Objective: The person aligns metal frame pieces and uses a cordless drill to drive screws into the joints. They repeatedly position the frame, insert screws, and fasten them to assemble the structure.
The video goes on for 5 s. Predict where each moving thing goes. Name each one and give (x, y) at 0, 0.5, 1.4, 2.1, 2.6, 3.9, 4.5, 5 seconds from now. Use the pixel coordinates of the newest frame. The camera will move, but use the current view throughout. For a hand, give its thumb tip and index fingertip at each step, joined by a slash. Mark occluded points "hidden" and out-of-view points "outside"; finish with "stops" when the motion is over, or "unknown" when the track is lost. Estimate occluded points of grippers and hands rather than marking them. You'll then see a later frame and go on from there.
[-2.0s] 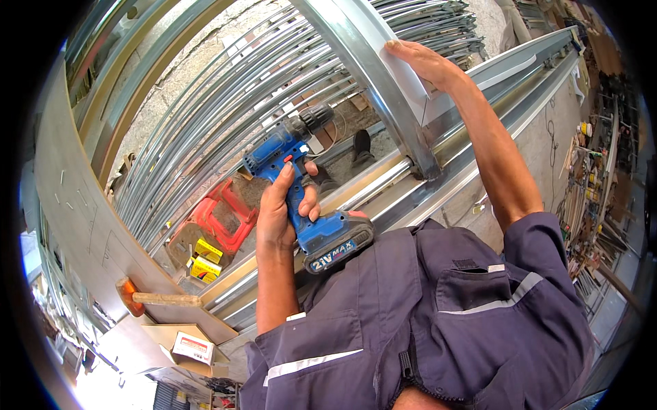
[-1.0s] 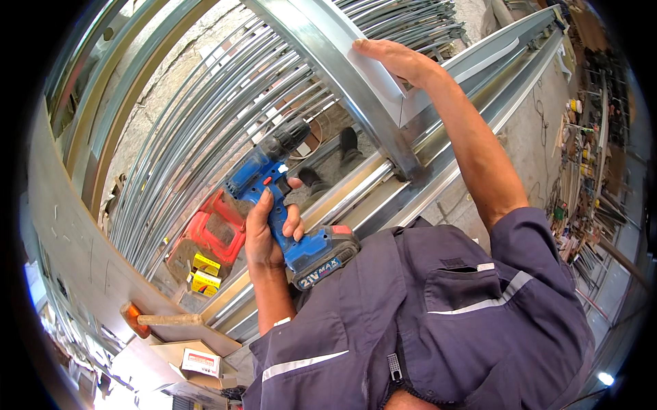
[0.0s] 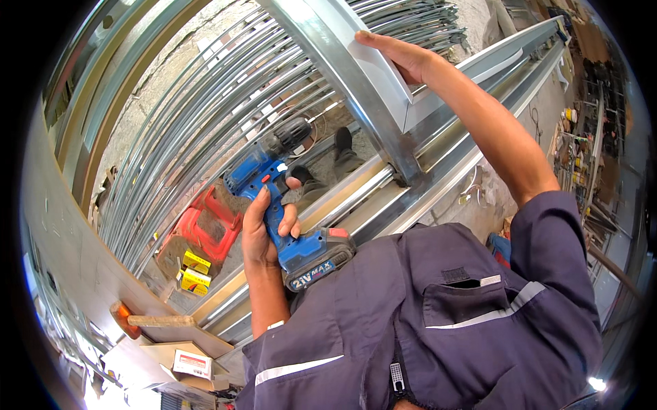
blue cordless drill: (277, 203) (276, 203) (279, 201) (277, 198) (277, 200) (290, 212) (529, 171) (429, 261)
left hand: (261, 190)/(283, 175) (260, 192)/(283, 178) (265, 191)/(287, 176) (264, 191)/(289, 179) (262, 191)/(289, 181) (397, 278)/(250, 258) (294, 168)/(282, 146) (332, 71)/(302, 64)
right hand: (355, 37)/(347, 57) (354, 43)/(351, 60) (373, 26)/(351, 54) (355, 64)/(354, 82) (354, 76)/(349, 86) (308, 182)/(280, 143) (540, 177)/(529, 158) (429, 255)/(430, 255)

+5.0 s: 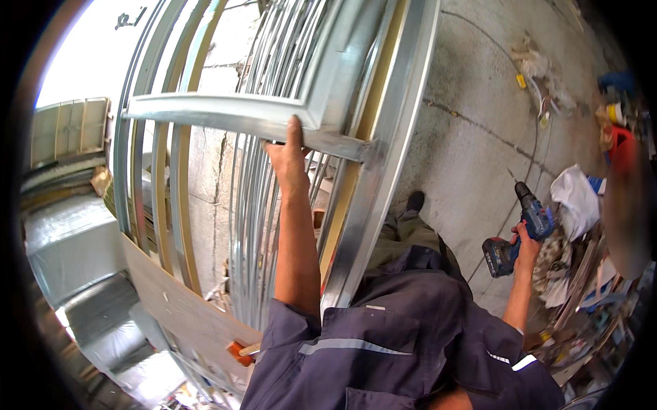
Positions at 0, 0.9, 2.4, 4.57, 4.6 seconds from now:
blue cordless drill: (524, 230) (443, 202) (435, 215) (586, 151) (589, 143)
left hand: (293, 121)/(280, 126) (252, 134)/(246, 131) (313, 142)/(291, 138) (340, 127)/(334, 124) (341, 127)/(334, 125)
right hand: (521, 224)/(522, 222) (440, 197)/(440, 197) (434, 214)/(431, 212) (591, 146)/(586, 137) (594, 139)/(588, 129)

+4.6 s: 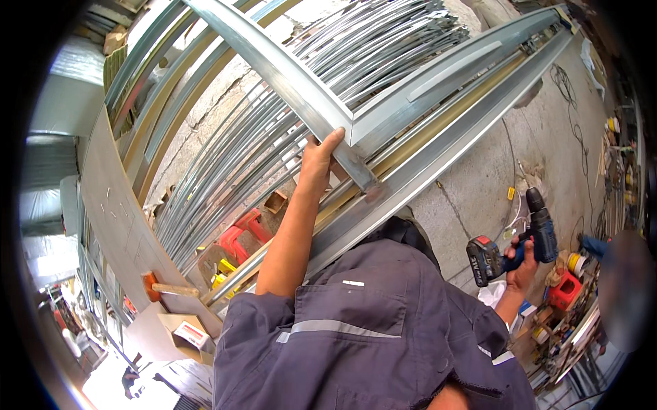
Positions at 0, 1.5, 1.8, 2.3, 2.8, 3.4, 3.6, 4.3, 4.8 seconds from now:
blue cordless drill: (523, 243) (493, 125) stops
left hand: (338, 131)/(334, 128) (338, 133)/(330, 139) stops
right hand: (528, 241)/(527, 233) (502, 118)/(487, 117) stops

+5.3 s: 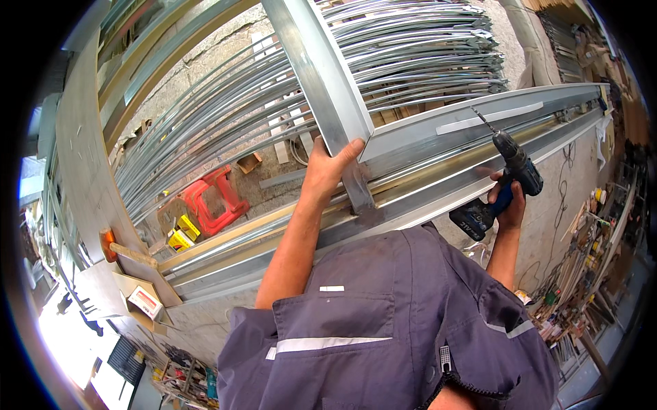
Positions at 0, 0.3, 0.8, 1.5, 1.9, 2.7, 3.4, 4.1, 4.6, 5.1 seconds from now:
blue cordless drill: (505, 183) (505, 183) (557, 100) (399, 44) (396, 55) (422, 61) (403, 62) (401, 49) (406, 49) (401, 62)
left hand: (360, 142)/(340, 136) (360, 145)/(339, 134) (368, 157)/(340, 143) (370, 173)/(335, 162) (372, 178)/(345, 169) (368, 175)/(342, 170) stops
right hand: (516, 182)/(501, 173) (516, 181)/(503, 169) (572, 94)/(547, 60) (420, 39)/(384, 45) (415, 45)/(380, 45) (449, 57)/(415, 51) (428, 56)/(399, 67) (431, 48)/(402, 56) (432, 46)/(397, 51) (425, 58)/(400, 69)

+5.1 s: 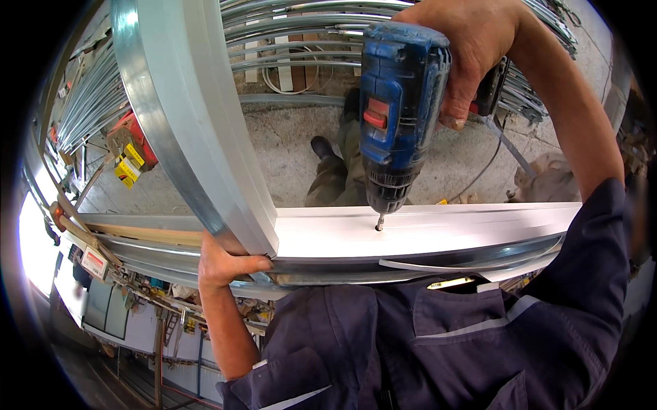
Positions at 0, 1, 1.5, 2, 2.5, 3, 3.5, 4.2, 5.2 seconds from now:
blue cordless drill: (406, 108) (404, 100) (410, 105) (417, 103) (420, 104) (423, 103) (432, 99) (422, 99) (429, 96)
left hand: (268, 262)/(251, 213) (269, 263)/(253, 211) (267, 264)/(254, 215) (272, 262)/(259, 208) (274, 258)/(260, 208) (272, 260)/(257, 207) (276, 257)/(253, 204) (280, 251)/(225, 208) (286, 247)/(224, 205)
right hand: (458, 133)/(396, 115) (445, 122)/(366, 106) (464, 142)/(370, 120) (464, 130)/(406, 78) (467, 132)/(408, 89) (475, 133)/(423, 91) (475, 129)/(419, 91) (465, 132)/(422, 94) (469, 123)/(422, 87)

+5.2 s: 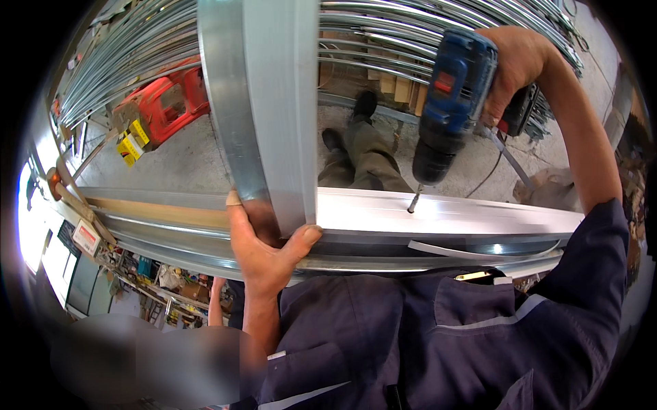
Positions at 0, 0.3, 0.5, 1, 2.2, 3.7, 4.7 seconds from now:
blue cordless drill: (459, 98) (461, 89) (462, 88) (466, 86) (468, 81) (629, 127) (485, 334)
left hand: (313, 227)/(247, 181) (314, 223)/(252, 167) (304, 240)/(249, 190) (439, 228)/(409, 208) (441, 234)/(411, 205) (422, 260)/(413, 257) (314, 187)/(260, 149)
right hand: (492, 125)/(452, 90) (490, 115)/(453, 89) (488, 112)/(457, 87) (495, 105)/(469, 85) (505, 103)/(467, 70) unknown

